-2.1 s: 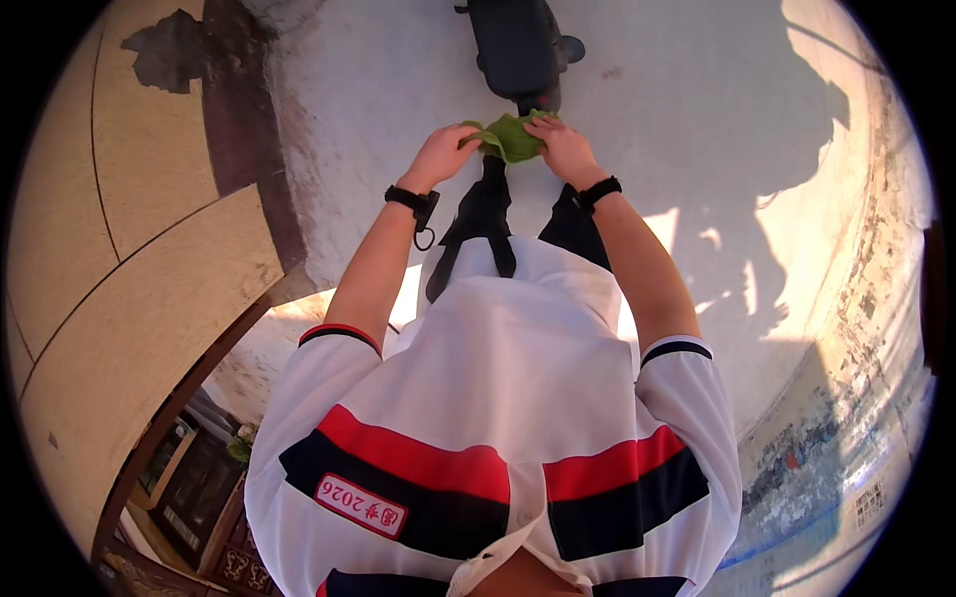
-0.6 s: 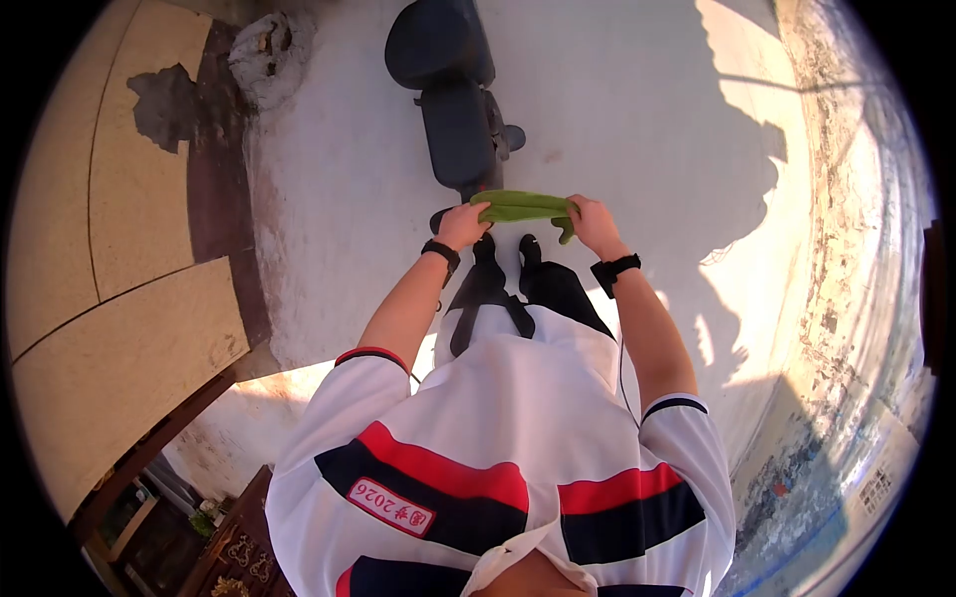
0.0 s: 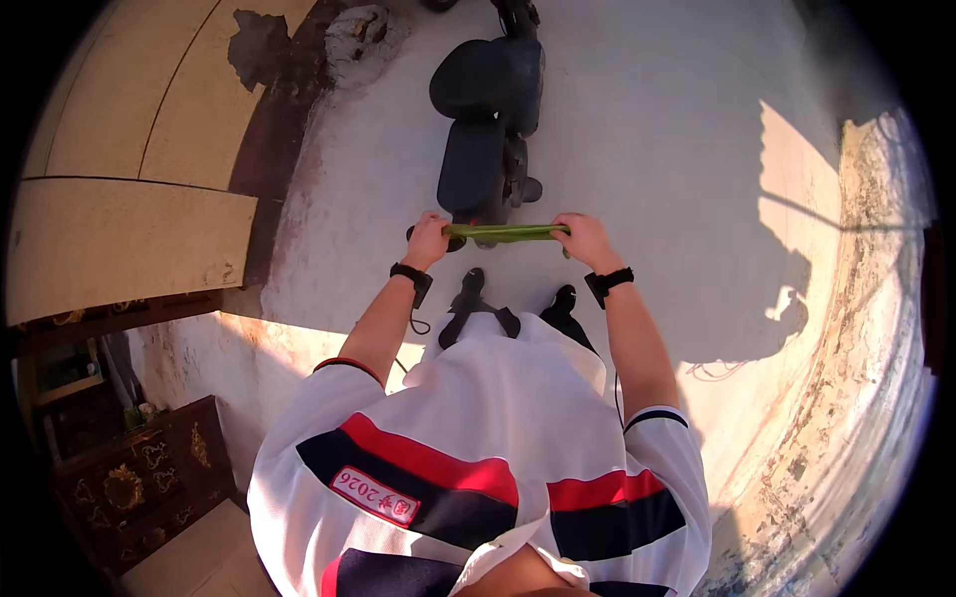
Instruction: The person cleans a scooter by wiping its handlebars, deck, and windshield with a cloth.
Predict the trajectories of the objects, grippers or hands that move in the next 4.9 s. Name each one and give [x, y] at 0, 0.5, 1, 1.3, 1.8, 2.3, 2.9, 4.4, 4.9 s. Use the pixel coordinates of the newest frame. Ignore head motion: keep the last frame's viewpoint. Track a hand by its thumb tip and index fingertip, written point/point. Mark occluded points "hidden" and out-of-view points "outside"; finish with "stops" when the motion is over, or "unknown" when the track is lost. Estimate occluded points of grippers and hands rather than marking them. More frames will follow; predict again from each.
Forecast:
green cleaning cloth: [503, 233] [604, 197] [671, 136] [654, 55] outside outside outside stops
left hand: [446, 229]/[450, 223] [536, 178]/[540, 170] [614, 91]/[620, 85] [597, 29]/[603, 21] outside outside outside outside outside
right hand: [555, 233]/[554, 226] [666, 209]/[662, 200] [719, 167]/[714, 158] [706, 85]/[702, 79] outside outside outside outside outside

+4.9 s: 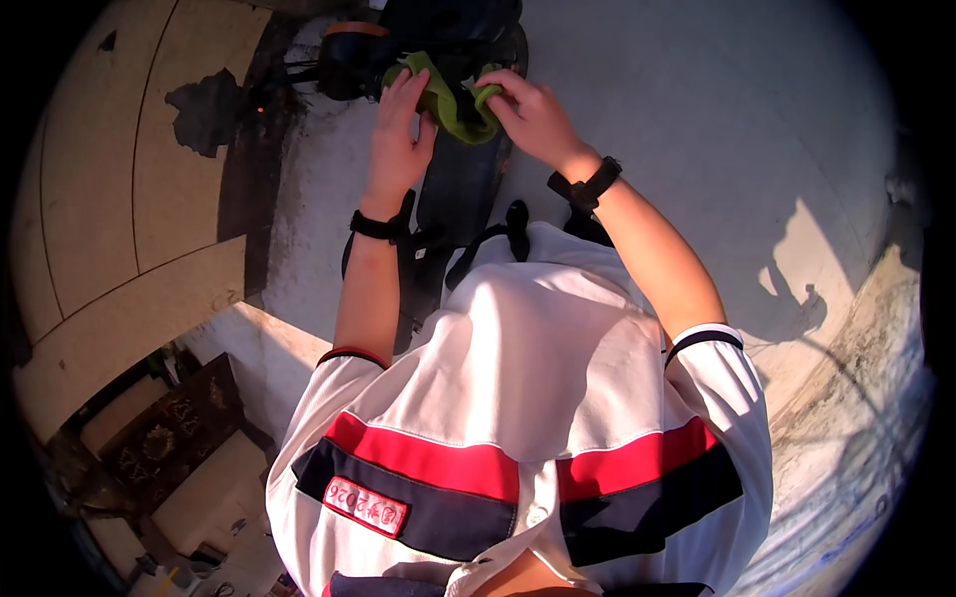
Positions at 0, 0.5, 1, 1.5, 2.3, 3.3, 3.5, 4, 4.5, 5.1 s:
green cleaning cloth: [448, 110] [451, 84] [445, 86] [429, 98] [424, 108] [462, 76] [470, 86] [447, 110] [431, 95] [451, 76]
left hand: [423, 112]/[427, 72] [431, 121]/[433, 77] [442, 123]/[440, 79] [425, 124]/[418, 81] [378, 132]/[363, 129] [405, 134]/[395, 131] [410, 152]/[399, 150] [377, 168]/[363, 169] [332, 92]/[323, 91] [415, 45]/[395, 23]
right hand: [491, 98]/[480, 86] [511, 46]/[509, 26] [456, 51]/[433, 40] [472, 53]/[455, 46] [490, 20]/[485, 0] [556, 6]/outside [554, 13]/[558, 3] [527, 5]/outside [477, 21]/[467, 0] [469, 39]/[453, 19]

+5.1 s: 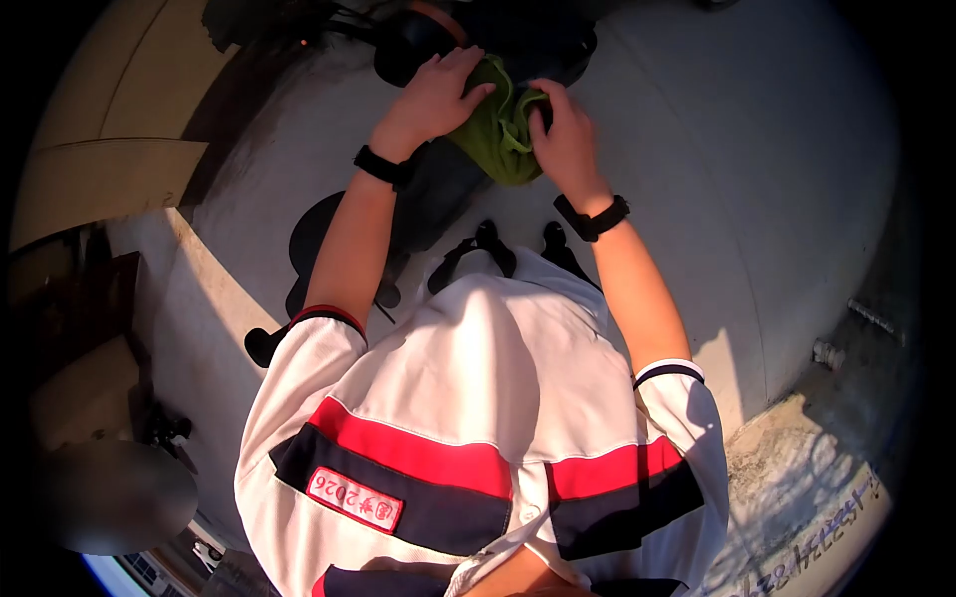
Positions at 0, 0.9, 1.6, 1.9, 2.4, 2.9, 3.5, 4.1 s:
green cleaning cloth: [499, 128] [484, 137] [491, 137] [502, 149] [500, 184] [499, 182] [475, 141] [477, 131]
left hand: [485, 81]/[481, 48] [461, 86]/[447, 61] [454, 97]/[446, 69] [482, 108]/[484, 87] [454, 182]/[458, 167] [448, 162]/[452, 145] [402, 88]/[402, 80] [447, 76]/[445, 63]
right hand: [535, 107]/[535, 83] [516, 131]/[522, 105] [524, 121]/[525, 103] [525, 123]/[520, 105] [523, 120]/[524, 107] [516, 119]/[523, 107] [518, 116]/[528, 109] [524, 116]/[529, 109]

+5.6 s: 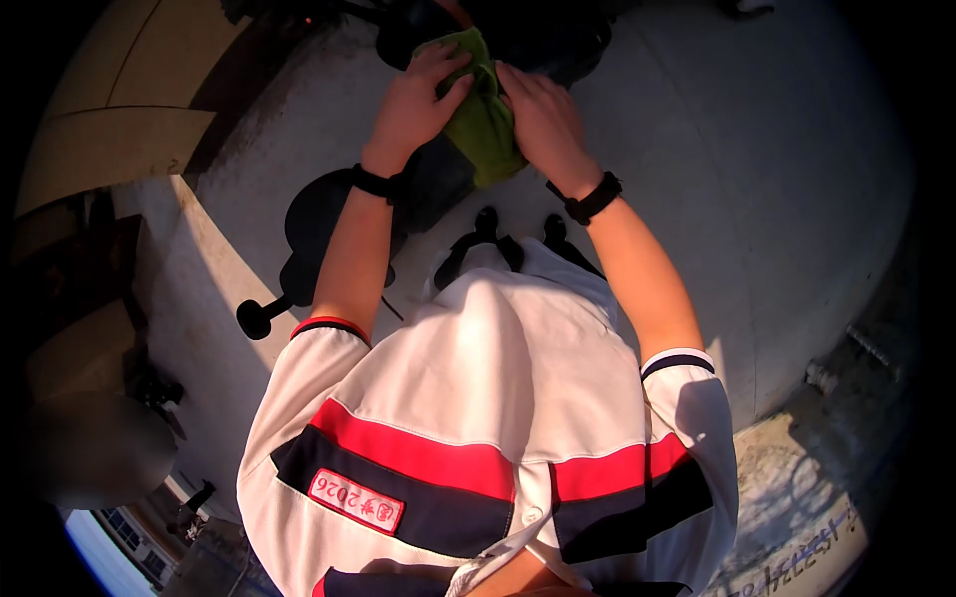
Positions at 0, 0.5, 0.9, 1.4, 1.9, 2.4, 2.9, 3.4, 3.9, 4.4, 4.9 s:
green cleaning cloth: [482, 119] [485, 126] [471, 110] [441, 106] [441, 50] [444, 30] [472, 65] [473, 112] [430, 170] [424, 197] [430, 211]
left hand: [467, 78]/[466, 57] [456, 113]/[459, 94] [430, 90]/[420, 65] [380, 76]/[380, 74] [384, 25]/[379, 21] outside [432, 66]/[432, 58] [383, 94]/[377, 93] [344, 200]/[329, 199] [360, 213]/[349, 211] [386, 230]/[369, 223]
right hand: [506, 97]/[500, 66] [505, 94]/[496, 72] [522, 82]/[521, 71] [493, 92]/[495, 73] [488, 53]/[481, 39] [488, 55]/[478, 37] [512, 54]/[500, 40] [533, 81]/[521, 72] [518, 91]/[507, 83] [458, 107]/[440, 96] [423, 112]/[380, 105]

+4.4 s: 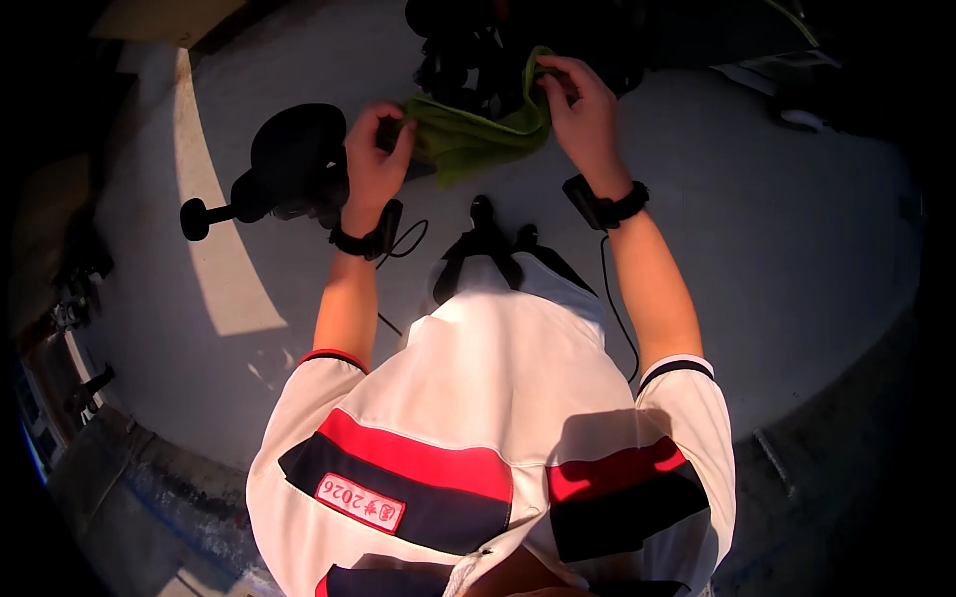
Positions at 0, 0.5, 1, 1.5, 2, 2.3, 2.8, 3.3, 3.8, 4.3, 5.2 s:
green cleaning cloth: [478, 134] [485, 146] [532, 128] [589, 117] [602, 82] [574, 70] [529, 53] [540, 62] [531, 74] [543, 62] [547, 62]
left hand: [407, 122]/[399, 115] [439, 143]/[431, 128] [490, 167]/[484, 157] [563, 144]/[561, 135] [563, 143]/[563, 130] [567, 122]/[553, 80] [588, 122]/[558, 68] [580, 122]/[553, 88] [569, 124]/[534, 105] [570, 127]/[530, 104] [566, 124]/[551, 103]
right hand: [548, 76]/[540, 60] [518, 65]/[490, 39] [544, 80]/[519, 53] [601, 78]/[593, 67] [629, 35]/[622, 24] [583, 34]/[569, 21] [537, 38]/[509, 15] [519, 19]/outside [497, 18]/[477, 3] [529, 21]/[509, 12] [521, 11]/[508, 7]

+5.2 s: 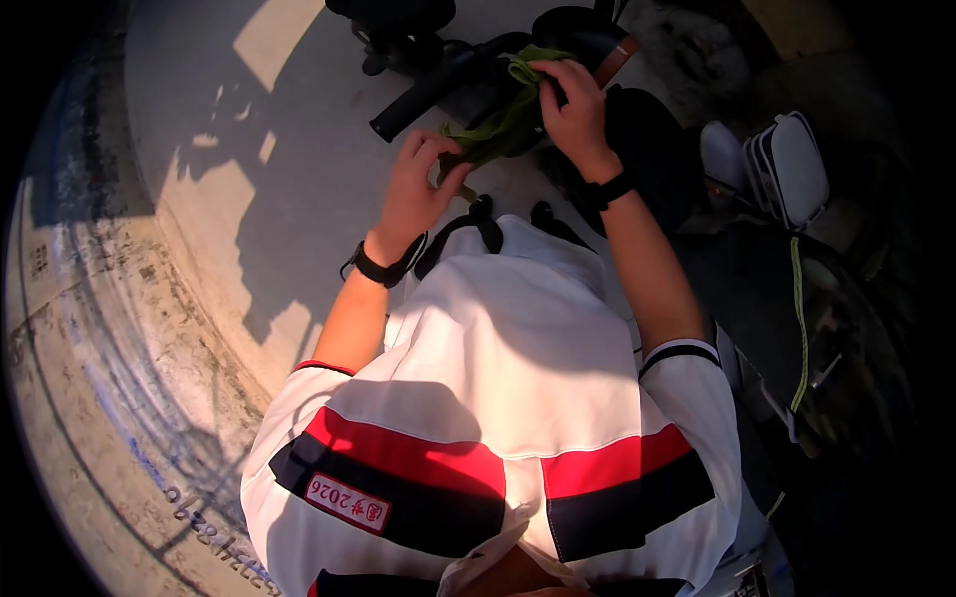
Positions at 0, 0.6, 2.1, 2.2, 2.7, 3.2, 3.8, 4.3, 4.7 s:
green cleaning cloth: [503, 119] [455, 121] [458, 120] [462, 117] [478, 86] [527, 110] [519, 117] [508, 124] [519, 123]
left hand: [462, 164]/[463, 141] [341, 119]/[342, 105] [417, 124]/[428, 111] [419, 126]/[428, 113] [415, 155]/[418, 139] [470, 174]/[480, 157] [470, 179]/[485, 162] [449, 171]/[460, 152] [452, 172]/[465, 155]
right hand: [545, 78]/[535, 64] [557, 90]/[564, 78] [498, 101]/[504, 72] [503, 91]/[511, 63] [515, 51]/[516, 25] [590, 78]/[593, 70] [557, 64]/[560, 52] [547, 58]/[545, 48] [585, 82]/[589, 69]

